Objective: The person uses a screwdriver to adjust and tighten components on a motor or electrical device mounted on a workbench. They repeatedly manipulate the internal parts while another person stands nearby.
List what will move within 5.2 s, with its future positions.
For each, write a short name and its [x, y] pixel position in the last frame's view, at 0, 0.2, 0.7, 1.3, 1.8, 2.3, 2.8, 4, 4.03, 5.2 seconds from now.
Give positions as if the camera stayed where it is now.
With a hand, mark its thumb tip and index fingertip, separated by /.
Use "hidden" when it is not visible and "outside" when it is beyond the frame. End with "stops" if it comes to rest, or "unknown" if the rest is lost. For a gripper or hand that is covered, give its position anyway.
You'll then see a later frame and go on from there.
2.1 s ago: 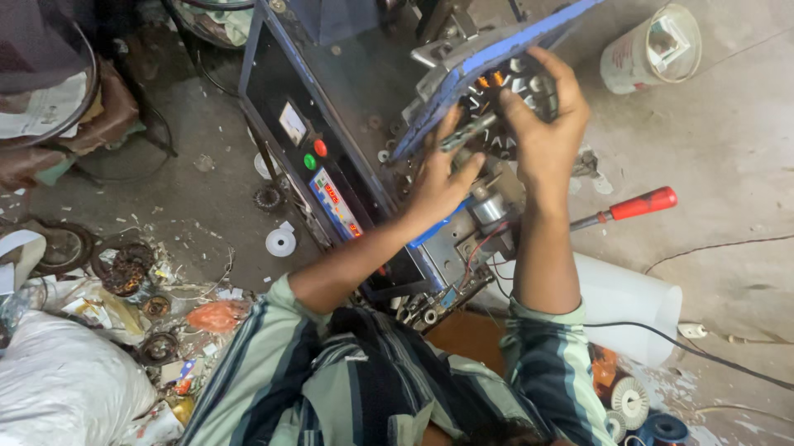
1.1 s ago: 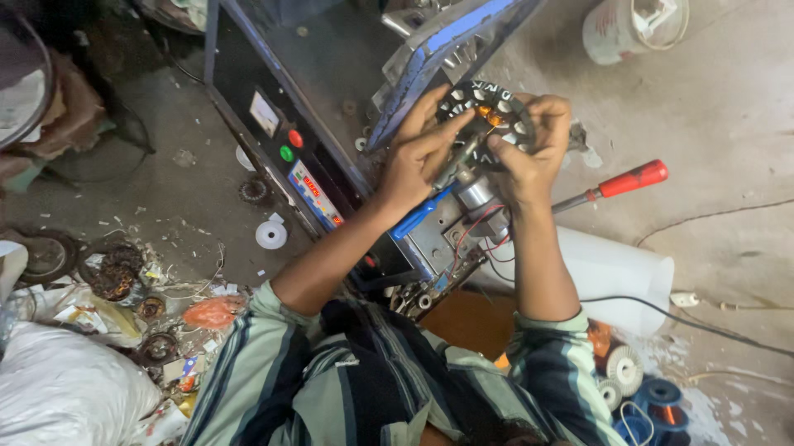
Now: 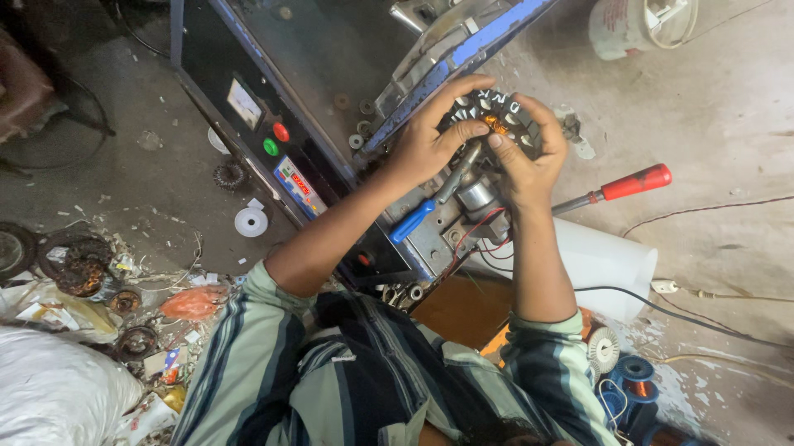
black round motor stator with copper coils and shaft: [491, 134] [489, 132] [488, 134] [495, 118] [495, 108] [496, 106] [498, 108] [494, 97] [493, 98] [484, 93]
left hand: [484, 126]/[486, 82] [484, 125]/[486, 80] [484, 125]/[488, 89] [485, 108]/[486, 70] [482, 103]/[486, 75] [477, 93]/[486, 73] [477, 98]/[483, 72] [457, 96]/[474, 80] [455, 111]/[467, 89] [287, 154]/[261, 131]
right hand: [489, 135]/[519, 95] [492, 145]/[529, 101] [487, 135]/[514, 101] [508, 115]/[535, 84] [504, 100]/[535, 65] [498, 86]/[533, 52] [497, 88]/[536, 53] [472, 73]/[498, 37] [474, 73]/[499, 37] [469, 68]/[497, 37]

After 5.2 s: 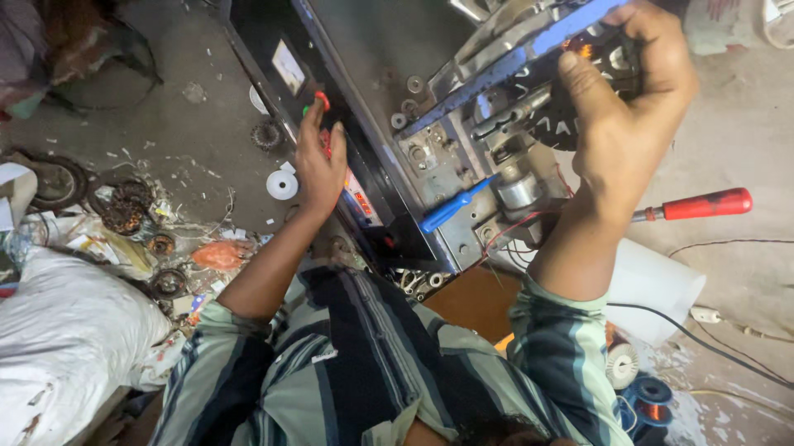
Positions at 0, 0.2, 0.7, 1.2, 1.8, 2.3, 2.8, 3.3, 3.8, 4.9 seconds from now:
black round motor stator with copper coils and shaft: [578, 92] [577, 92] [576, 79] [570, 81] [570, 84] [589, 79] [577, 85] [573, 90] [577, 92] [583, 96]
left hand: [338, 126]/[316, 99] [336, 126]/[321, 103] [341, 123]/[325, 100] [334, 123]/[316, 101] [337, 114]/[317, 89] [350, 125]/[339, 108] [499, 105]/[506, 75] [520, 76]/[550, 61] [520, 81]/[547, 73] [519, 91]/[538, 81]
right hand: [566, 60]/[610, 28] [564, 56]/[607, 21] [575, 51]/[614, 15] [587, 46]/[580, 53] [589, 44]/[579, 56] [581, 60]/[622, 18] [577, 65]/[621, 24] [569, 65]/[610, 34] [572, 63]/[611, 36] [572, 64]/[616, 31]

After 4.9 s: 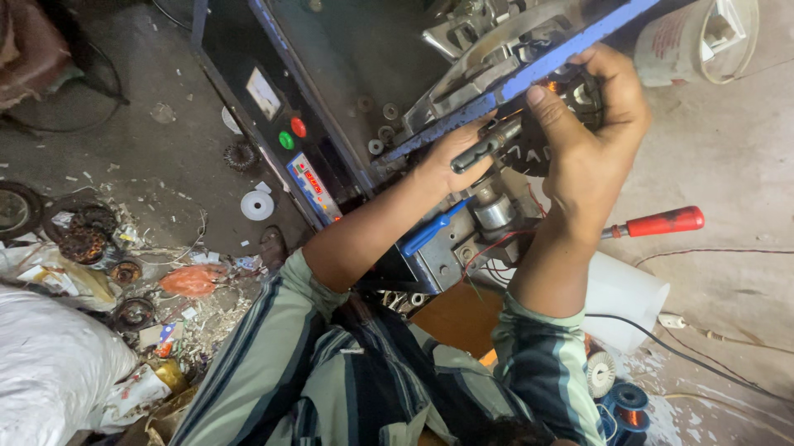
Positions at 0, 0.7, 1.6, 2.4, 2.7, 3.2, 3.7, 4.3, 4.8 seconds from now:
left hand: [489, 114]/[506, 104] [495, 97]/[511, 91] [487, 108]/[512, 97] [488, 106]/[518, 98] [488, 108]/[509, 96] [480, 100]/[496, 96] [486, 97]/[501, 94] [494, 107]/[508, 104] [491, 113]/[511, 115]
right hand: [533, 94]/[568, 66] [517, 92]/[554, 65] [526, 93]/[558, 71] [526, 95]/[558, 72] [530, 93]/[562, 70] [511, 102]/[548, 64] [511, 103]/[543, 74] [527, 94]/[569, 67] [529, 96]/[561, 85]

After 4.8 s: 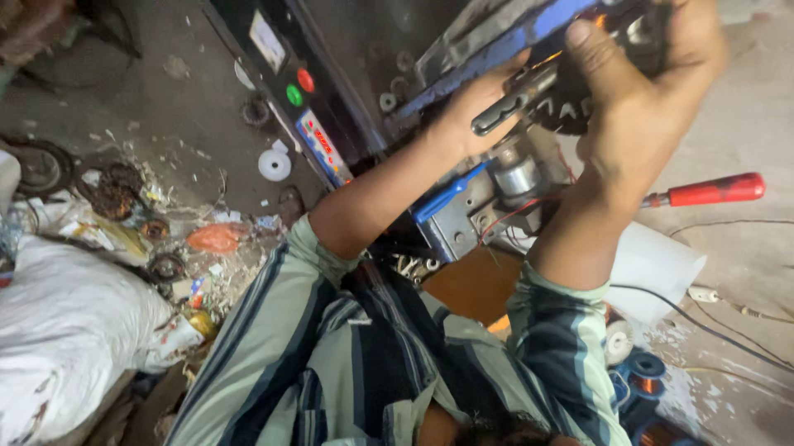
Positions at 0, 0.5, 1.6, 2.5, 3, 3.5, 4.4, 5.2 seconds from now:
black round motor stator with copper coils and shaft: [588, 69] [587, 58] [585, 66] [617, 39] [617, 34] [623, 26] [621, 18] [600, 10]
left hand: [523, 58]/[547, 59] [519, 31]/[549, 32] [514, 46]/[548, 41] outside outside outside outside outside
right hand: [572, 30]/[616, 13] [619, 15]/outside [576, 29]/[616, 7] [598, 10]/outside outside [604, 2]/outside outside outside

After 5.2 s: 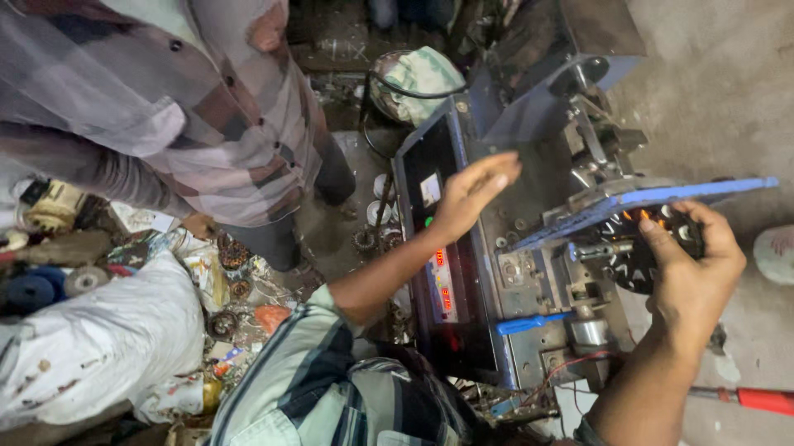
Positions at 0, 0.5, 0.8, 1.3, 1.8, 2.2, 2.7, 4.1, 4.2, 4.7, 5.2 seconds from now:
black round motor stator with copper coils and shaft: [650, 248] [650, 244] [638, 245] [640, 237] [638, 244] [651, 241] [645, 245] [621, 310] stops
perforated metal winding arm: [586, 124] [589, 124] [592, 125] [634, 89] [580, 118] [592, 118] [575, 178] stops
left hand: [501, 186]/[510, 160] [566, 187]/[610, 136] [533, 139]/[545, 103] [643, 95]/[644, 54] [536, 125]/[550, 113] [543, 140]/[552, 118] [546, 258]/[550, 247] [590, 297]/[603, 289] [592, 298]/[603, 289] [599, 295]/[601, 278] [594, 287]/[599, 281]
right hand: [647, 231]/[672, 218] [660, 213]/[654, 218] [647, 226]/[650, 218] [640, 222]/[666, 208] [635, 225]/[667, 206] [644, 222]/[675, 205] [640, 225]/[672, 209] [614, 325]/[652, 319] [616, 322]/[658, 310] [613, 314]/[643, 299] [617, 316]/[648, 295]

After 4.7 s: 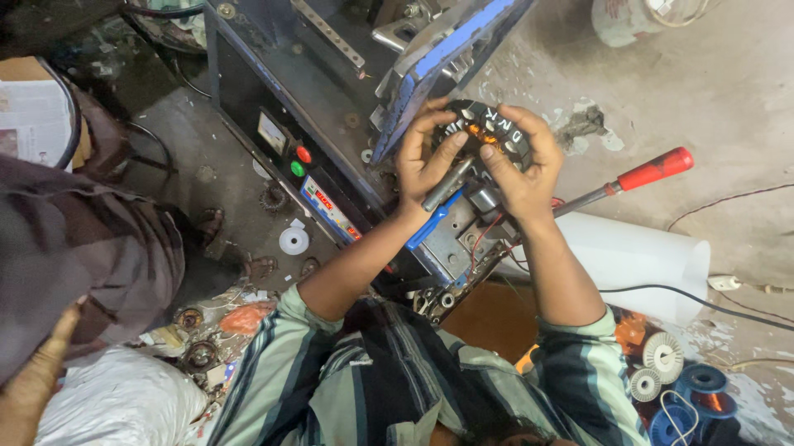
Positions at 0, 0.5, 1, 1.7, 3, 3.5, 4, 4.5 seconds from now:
black round motor stator with copper coils and shaft: [481, 139] [485, 138] [485, 139] [490, 125] [489, 103] [485, 98] [488, 94] [479, 91]
left hand: [462, 137]/[454, 118] [455, 129]/[457, 119] [461, 134]/[462, 123] [467, 122]/[463, 101] [432, 97]/[441, 85] [431, 98]/[442, 83] [432, 119]/[442, 101] [339, 42]/[333, 36]
right hand: [485, 147]/[504, 113] [486, 151]/[504, 107] [488, 150]/[506, 114] [488, 125]/[514, 88] [488, 96]/[526, 50] [482, 92]/[520, 43] [477, 85]/[503, 41] [474, 79]/[498, 29]

